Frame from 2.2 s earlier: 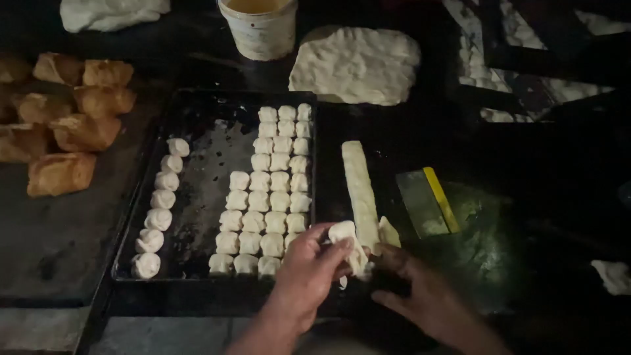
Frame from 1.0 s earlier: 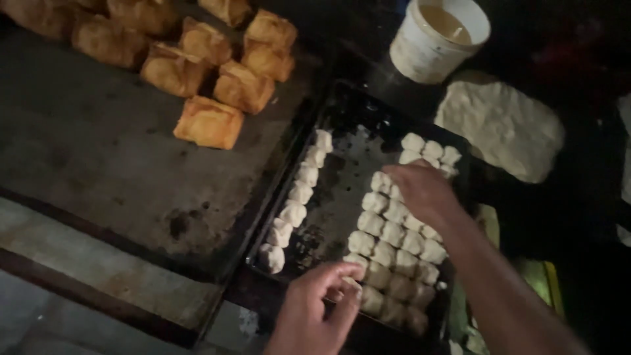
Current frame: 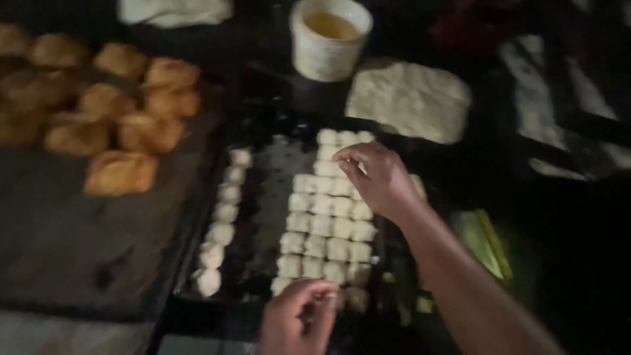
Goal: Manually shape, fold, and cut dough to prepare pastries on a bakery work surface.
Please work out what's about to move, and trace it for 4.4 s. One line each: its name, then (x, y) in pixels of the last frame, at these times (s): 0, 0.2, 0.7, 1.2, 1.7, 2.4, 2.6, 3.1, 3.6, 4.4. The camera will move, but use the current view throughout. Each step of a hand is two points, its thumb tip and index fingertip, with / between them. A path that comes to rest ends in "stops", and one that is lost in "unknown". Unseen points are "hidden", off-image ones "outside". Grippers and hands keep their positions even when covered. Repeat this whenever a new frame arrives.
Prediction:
small folded dough piece: outside outside outside outside outside (457, 307) (463, 304) (466, 292) (465, 297) (483, 313)
left hand: (332, 298)/(333, 290) (289, 300)/(292, 284) (409, 330)/(408, 311) outside (488, 352)/(483, 341) (434, 304)/(444, 303) (454, 311)/(456, 302) (447, 291)/(443, 278) (450, 288)/(437, 263) (469, 325)/(463, 319)
right hand: (342, 166)/(337, 162) (457, 236)/(455, 224) outside outside/(542, 352) (483, 347)/(477, 325) outside/(455, 326) (451, 320)/(469, 287) (471, 328)/(478, 321) outside (481, 306)/(476, 287)

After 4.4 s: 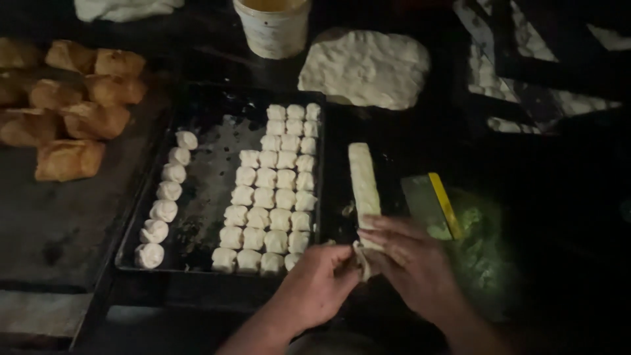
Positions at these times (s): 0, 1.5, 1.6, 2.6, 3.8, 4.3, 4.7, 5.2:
small folded dough piece: (362, 258) (257, 141) (256, 141) (280, 153) stops
long dough strip: (366, 194) (366, 194) (366, 194) (383, 187) (564, 324) (579, 319) (564, 325) (589, 331)
left hand: (363, 273)/(363, 269) (219, 277)/(229, 252) (222, 275)/(231, 253) (291, 269)/(297, 249) (562, 324)/(532, 319) (553, 315)/(539, 315) (525, 320)/(513, 321) (514, 334)/(500, 312)
right hand: (372, 254)/(364, 237) (269, 131)/(251, 123) (267, 141)/(252, 130) (372, 135)/(365, 124) outside outside outside outside/(547, 328)

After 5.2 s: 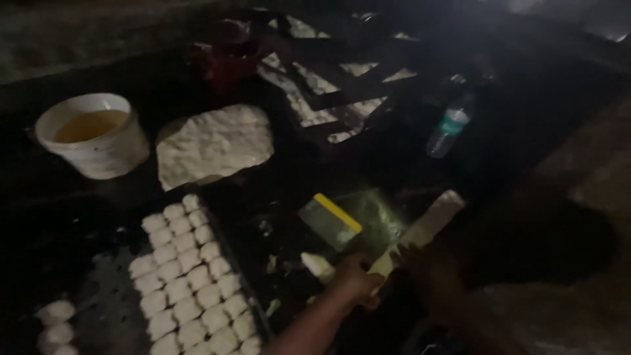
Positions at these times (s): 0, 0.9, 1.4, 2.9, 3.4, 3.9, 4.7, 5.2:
long dough strip: (414, 240) (394, 239) (394, 239) (394, 239) (394, 239) hidden hidden hidden
dough scraper with yellow handle: (330, 222) (330, 222) (304, 201) (431, 198) (445, 179) (350, 198) stops
small folded dough piece: hidden hidden hidden (324, 321) (329, 319) (336, 316) (214, 291) (262, 283)
left hand: (382, 274)/(372, 264) (332, 294)/(335, 279) (340, 306)/(337, 303) (308, 315)/(307, 303) unknown
right hand: (406, 277)/(395, 255) (370, 306)/(354, 289) (308, 226)/(318, 185) (434, 200)/(431, 197) (441, 178)/(441, 175) (348, 270)/(332, 259) (298, 279)/(298, 275) (273, 273)/(283, 267)

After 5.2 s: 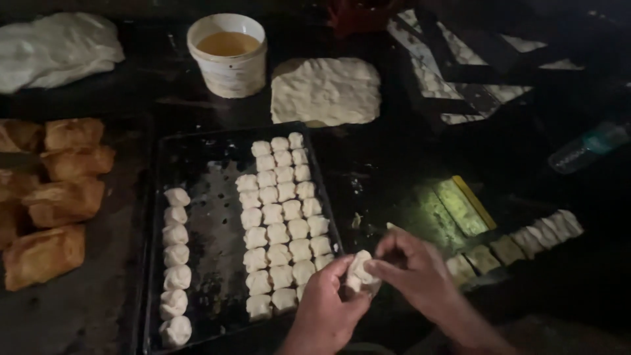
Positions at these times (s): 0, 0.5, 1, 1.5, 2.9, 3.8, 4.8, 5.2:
small folded dough piece: (362, 273) (372, 294) (419, 303) (369, 312) (237, 156) (240, 175) stops
small folded dough piece: (459, 269) (459, 269) (459, 269) (459, 269) (459, 269) (459, 269) (459, 269) (373, 303)
left hand: (371, 287)/(373, 266) (359, 278)/(378, 284) (425, 322)/(406, 319) (364, 324)/(355, 332) (241, 302)/(241, 278) (247, 324)/(252, 316) unknown
right hand: (372, 267)/(381, 265) (377, 323)/(383, 286) (424, 292)/(420, 280) (406, 302)/(390, 272) (250, 156)/(253, 156) (248, 168)/(242, 157) (459, 328)/(457, 315) (408, 261)/(399, 252)

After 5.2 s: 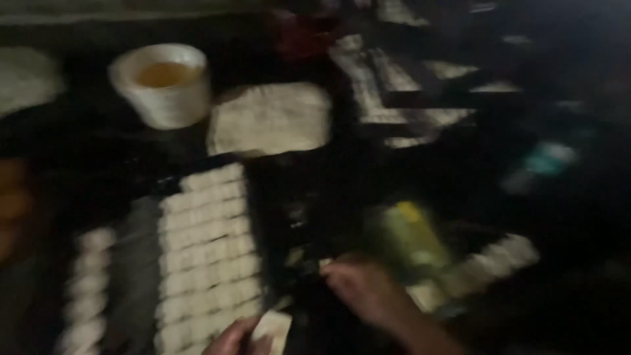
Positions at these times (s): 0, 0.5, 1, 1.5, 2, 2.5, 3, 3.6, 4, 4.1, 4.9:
small folded dough piece: (273, 331) (182, 345) (249, 307) (338, 273) (353, 314) (329, 330) (331, 318) (292, 317) (303, 318) stops
pointed pale yellow dough scrap: (335, 284) (330, 275) (326, 269) (333, 265) (323, 285) stops
left hand: (258, 330)/(257, 322) (191, 348)/(192, 330) (250, 319)/(247, 292) (337, 276)/(333, 264) (366, 343)/(356, 333) (322, 321)/(324, 309) (322, 339)/(308, 351) (282, 332)/(265, 317) (299, 328)/(306, 316) (297, 319)/(306, 316) (222, 324)/(213, 288)
right hand: (329, 281)/(322, 273) (282, 282)/(277, 274) (348, 291)/(351, 277) (366, 308)/(364, 295) (350, 303)/(351, 291) (343, 347)/(340, 326) (341, 317)/(344, 303) (307, 298)/(300, 291) (317, 346)/(314, 328) outside/(308, 332) (317, 305)/(303, 289)

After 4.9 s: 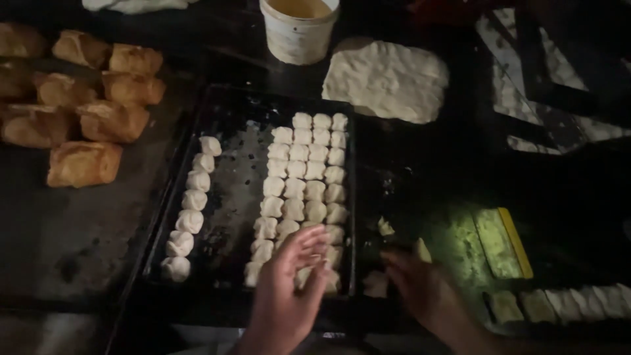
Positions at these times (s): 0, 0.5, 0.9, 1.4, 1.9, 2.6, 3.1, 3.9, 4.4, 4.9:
small folded dough piece: (376, 284) (341, 191) (286, 121) stops
small folded dough piece: (505, 307) hidden hidden hidden (512, 323) (362, 261) (402, 280) (430, 275) (423, 273) (440, 252)
left hand: (329, 261)/(322, 227) (258, 278)/(264, 259) (255, 294)/(261, 277) (260, 282)/(262, 273) (349, 310)/(346, 296) (362, 270)/(355, 242) (405, 301)/(407, 291) (413, 289)/(395, 286) (424, 288)/(426, 275) (432, 260)/(425, 238)
right hand: (397, 278)/(385, 258) (362, 182)/(355, 176) (306, 113)/(305, 108) (343, 112)/(347, 105) (532, 319)/(522, 303) (381, 247)/(374, 230) (386, 271)/(390, 250) (423, 275)/(415, 260) (434, 299)/(432, 287) (424, 298)/(423, 275)

